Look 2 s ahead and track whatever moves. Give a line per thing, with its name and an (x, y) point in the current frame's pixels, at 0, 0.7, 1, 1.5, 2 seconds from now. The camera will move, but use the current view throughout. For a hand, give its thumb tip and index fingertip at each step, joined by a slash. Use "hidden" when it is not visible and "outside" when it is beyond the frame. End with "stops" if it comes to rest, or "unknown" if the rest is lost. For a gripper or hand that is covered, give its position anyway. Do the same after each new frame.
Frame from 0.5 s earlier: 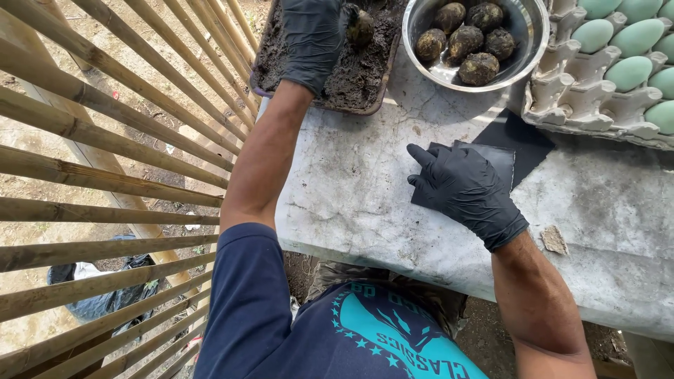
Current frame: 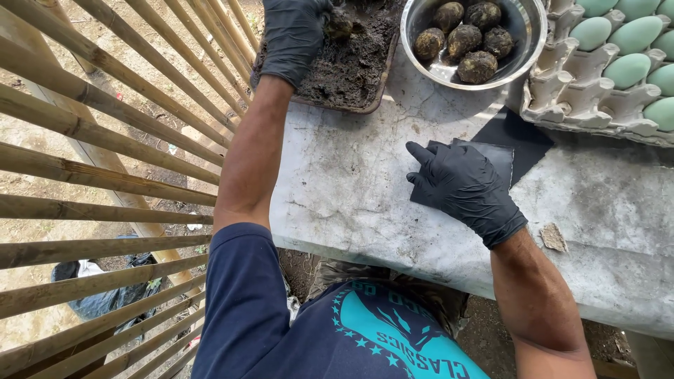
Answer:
mud-coated egg: (338, 24) (336, 51) (331, 68) (333, 73) (318, 52)
left hand: (322, 7)/(326, 11) (342, 26)/(343, 8) (324, 37)/(327, 63) (339, 64)/(333, 50) (337, 53)/(330, 29)

